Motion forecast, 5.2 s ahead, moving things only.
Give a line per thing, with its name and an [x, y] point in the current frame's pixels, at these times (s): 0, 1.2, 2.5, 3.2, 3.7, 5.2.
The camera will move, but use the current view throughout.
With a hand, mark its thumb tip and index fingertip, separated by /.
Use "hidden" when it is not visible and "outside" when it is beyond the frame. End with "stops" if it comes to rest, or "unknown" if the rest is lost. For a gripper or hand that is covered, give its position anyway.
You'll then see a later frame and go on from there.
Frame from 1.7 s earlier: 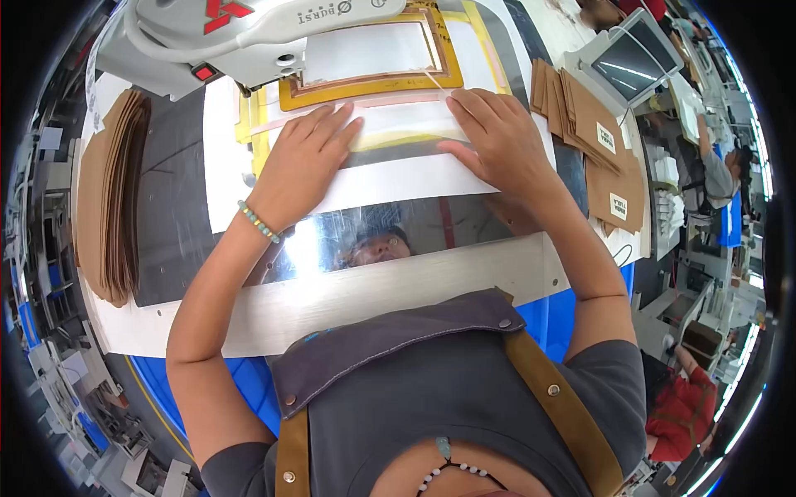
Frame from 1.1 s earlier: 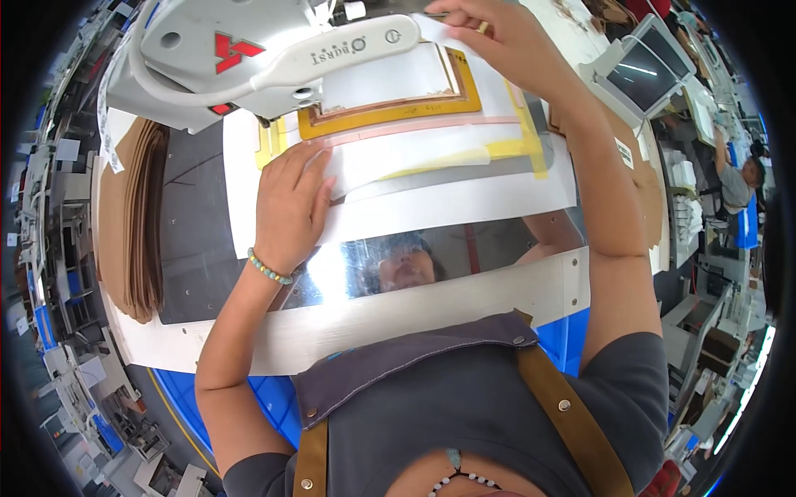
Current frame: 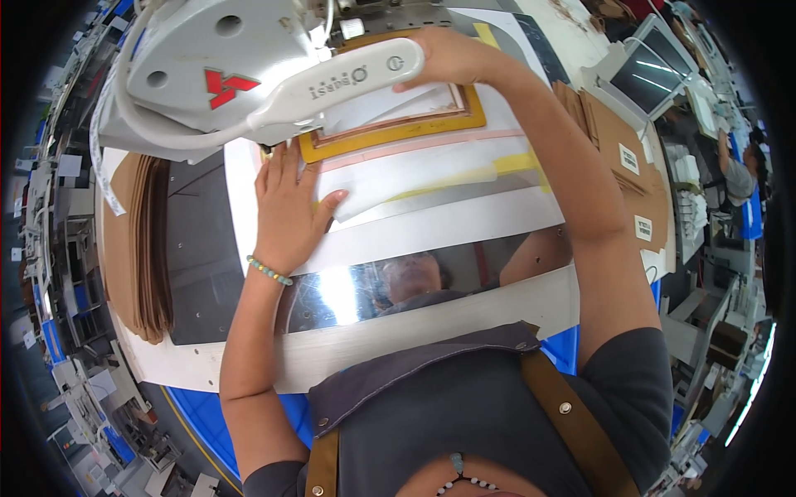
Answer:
large brown fabric panel: [122, 242] [122, 242] [110, 249] [169, 229] [193, 217] [416, 101]
left hand: [340, 192]/[315, 148] [340, 187]/[312, 147] [122, 193]/[125, 198] [228, 242]/[223, 237] [190, 301]/[185, 287] [273, 204]/[274, 175]
right hand: [400, 88]/[400, 80] [444, 74]/[445, 79] [455, 73]/[439, 66] [333, 191]/[302, 193] [318, 193]/[312, 190] [503, 161]/[504, 126]

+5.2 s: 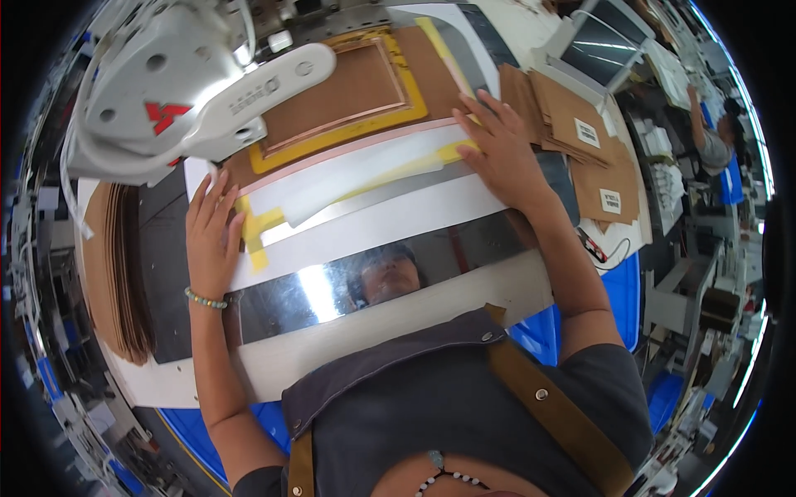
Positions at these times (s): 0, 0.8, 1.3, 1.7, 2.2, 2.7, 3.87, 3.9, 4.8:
large brown fabric panel: [342, 102] [318, 112] [384, 96] stops
brown pocket piece with white label: [575, 122] [575, 122] [575, 122] [583, 93] [322, 106] [310, 114] [298, 126] [299, 125] [338, 153]
left hand: [237, 214]/[236, 186] [248, 210]/[243, 178] [233, 211]/[234, 179] [241, 210]/[239, 175] [240, 166]/[240, 141] [258, 132]/[267, 116] [246, 105]/[259, 86] [247, 106]/[259, 87] [225, 168]/[234, 155]
right hand: [458, 152]/[458, 116] [474, 144]/[469, 112] [592, 104]/[591, 89] [592, 98]/[598, 99] [334, 86]/[320, 87] [328, 98]/[311, 99] [304, 132]/[286, 137] [305, 132]/[287, 137] [310, 134]/[292, 143]

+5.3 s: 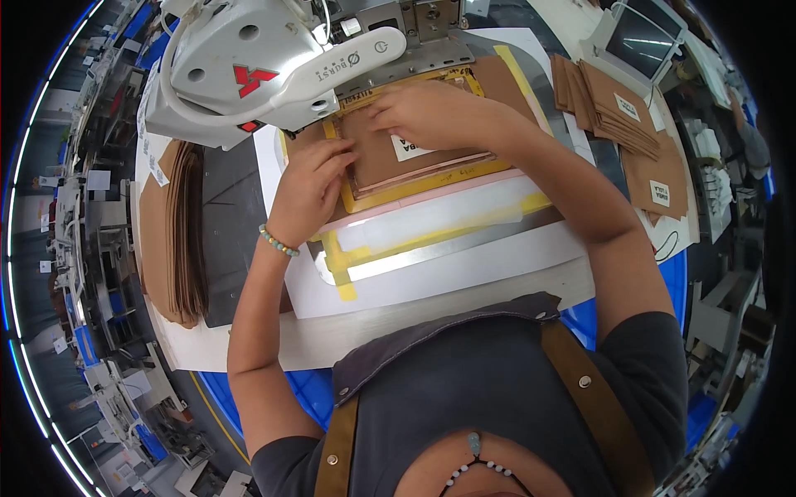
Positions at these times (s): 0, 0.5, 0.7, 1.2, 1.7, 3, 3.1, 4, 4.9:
brown pocket piece with white label: [408, 144] [413, 141] [408, 141] [398, 146] [398, 147] [299, 135] stops
left hand: [333, 173]/[353, 152] [366, 173]/[371, 139] [369, 171]/[372, 136] [376, 166]/[377, 130] [387, 161]/[384, 133] [369, 154]/[371, 130] [352, 168]/[356, 142] [357, 201]/[371, 176] [344, 159]/[357, 139]
right hand: [393, 135]/[376, 136] [483, 125]/[460, 105] [483, 124]/[462, 108] [485, 114]/[461, 97] [477, 117]/[456, 102] [473, 136]/[457, 124] [470, 138]/[452, 126] [412, 151]/[384, 145] [445, 114]/[429, 109]

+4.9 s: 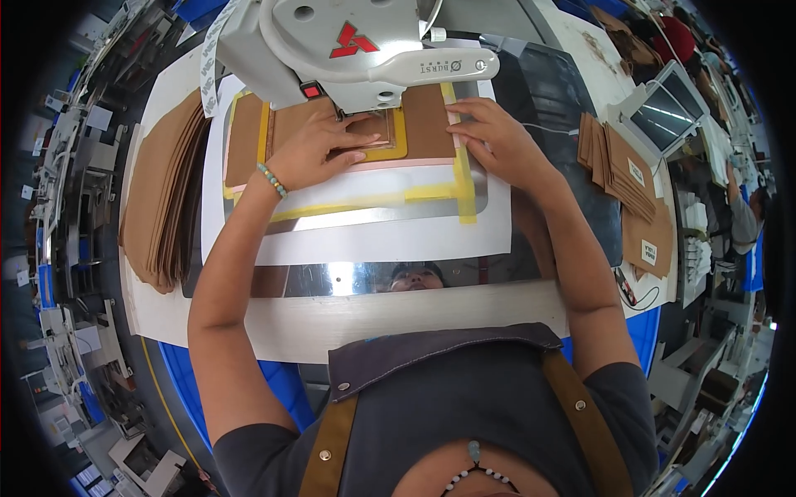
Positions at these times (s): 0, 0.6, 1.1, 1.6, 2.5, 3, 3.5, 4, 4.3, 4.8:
large brown fabric panel: [336, 124] [336, 124] [336, 124] [359, 121] [391, 106] [193, 327] [248, 388] [231, 394] stops
brown pocket piece with white label: [336, 124] [336, 124] [336, 124] [356, 120] [390, 108] [201, 341] [262, 391] hidden hidden hidden
left hand: [360, 158]/[378, 142] [335, 128]/[346, 117] [246, 132]/[236, 111] [269, 120]/[265, 112] [278, 77]/[284, 75] [173, 392]/[166, 386] [257, 423]/[245, 441] [237, 385]/[221, 398] [165, 255]/[164, 237] [383, 186]/[369, 142]
right hand: [469, 139]/[455, 130] [453, 149]/[439, 139] [426, 196]/[405, 189] [380, 174]/[367, 158] [438, 173]/[443, 162] [441, 157]/[444, 150] [449, 147]/[448, 140] [496, 86]/[493, 87] [443, 79]/[432, 77] [423, 119]/[410, 121]

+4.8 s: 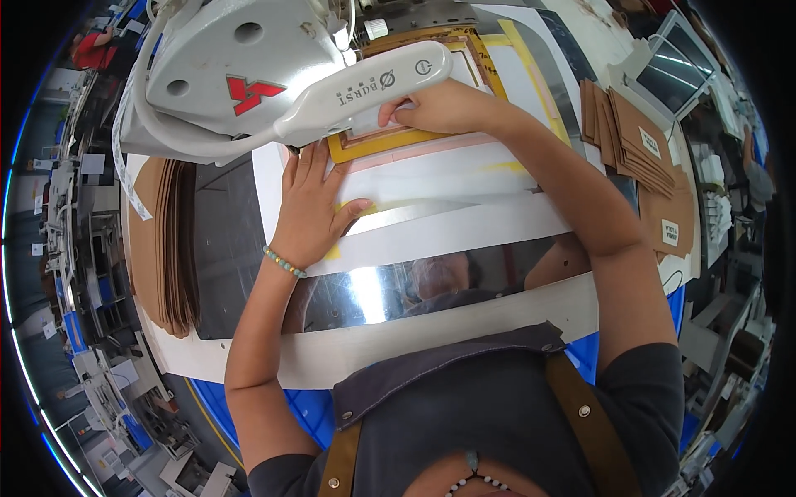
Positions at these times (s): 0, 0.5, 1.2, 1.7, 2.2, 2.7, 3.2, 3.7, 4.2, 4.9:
large brown fabric panel: [147, 246] [147, 246] [147, 246] [147, 246] [147, 246] [137, 260] [140, 237] [149, 214] [157, 219] [207, 190]
left hand: [368, 201]/[346, 154] [363, 196]/[342, 154] [362, 194]/[342, 154] [368, 190]/[349, 149] [378, 184]/[353, 146] [158, 209]/[158, 201] [155, 198]/[156, 203] [151, 188]/[152, 188] [188, 213]/[196, 195] [208, 224]/[205, 189]
right hand: [399, 118]/[386, 123] [462, 75]/[463, 73] [485, 105]/[483, 108] [431, 89]/[433, 96] [456, 95]/[438, 92] [496, 94]/[482, 92] [487, 101]/[479, 98] [480, 102]/[472, 103] [437, 139]/[429, 139] [315, 197]/[308, 193]

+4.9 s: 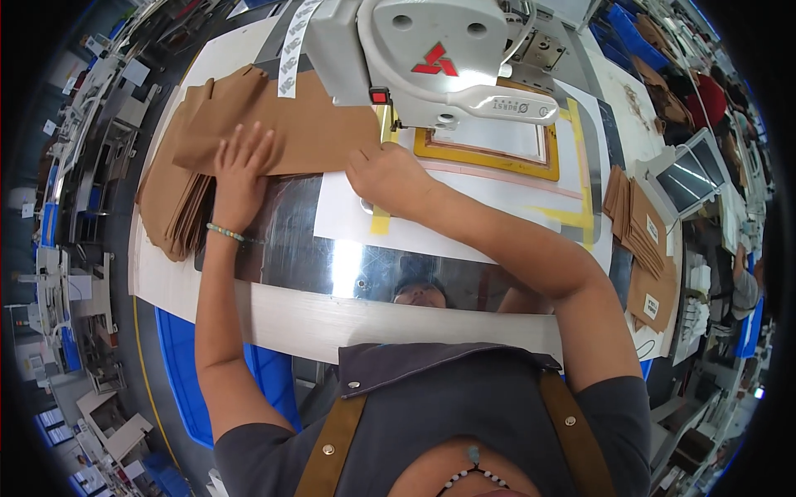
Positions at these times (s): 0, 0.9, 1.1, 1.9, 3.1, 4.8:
large brown fabric panel: [284, 130] [312, 146] [332, 141] [347, 150] [511, 142] [510, 137]
large brown fabric panel: [168, 186] [188, 145] [199, 122] [202, 142] stops
left hand: [255, 166]/[272, 132] [203, 156]/[192, 143] [198, 124]/[193, 125] [259, 201]/[269, 181] [370, 168]/[386, 153] [377, 182]/[383, 153]
right hand: [370, 180]/[366, 174] [433, 196]/[428, 190] [447, 197]/[442, 184] [444, 191]/[443, 189] [567, 142]/[573, 130] [587, 112]/[587, 98]

